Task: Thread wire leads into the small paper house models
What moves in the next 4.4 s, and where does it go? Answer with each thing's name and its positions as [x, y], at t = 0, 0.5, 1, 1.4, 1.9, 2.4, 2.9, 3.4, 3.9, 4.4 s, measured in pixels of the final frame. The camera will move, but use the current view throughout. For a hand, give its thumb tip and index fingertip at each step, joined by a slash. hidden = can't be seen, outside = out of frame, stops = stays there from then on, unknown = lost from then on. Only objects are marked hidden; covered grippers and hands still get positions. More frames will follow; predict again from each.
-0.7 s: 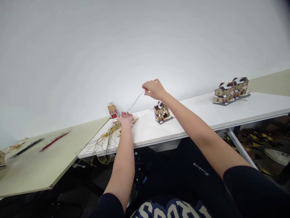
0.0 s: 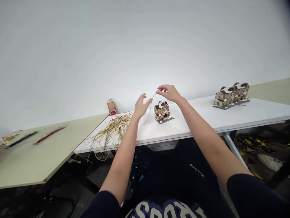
small paper house model: [162, 112] [162, 112] [162, 112] [162, 112] [162, 111] [160, 110] [158, 110] stops
thin wire lead with red and yellow end: [151, 106] [166, 93] [175, 106] [177, 111] [180, 110] [185, 111] stops
left hand: [150, 100]/[147, 96] [154, 104]/[156, 107] [162, 106]/[164, 108] [169, 106]/[170, 107] [166, 110]/[158, 99] [164, 113]/[153, 106] [162, 110]/[153, 108] stops
right hand: [156, 91]/[157, 91] [178, 83]/[177, 82] [185, 106]/[188, 106] [175, 100]/[174, 101] [167, 101]/[168, 105] [167, 106]/[168, 109] [164, 107]/[165, 109] [162, 109]/[163, 111] [164, 113]/[162, 114] [163, 116]/[162, 113]

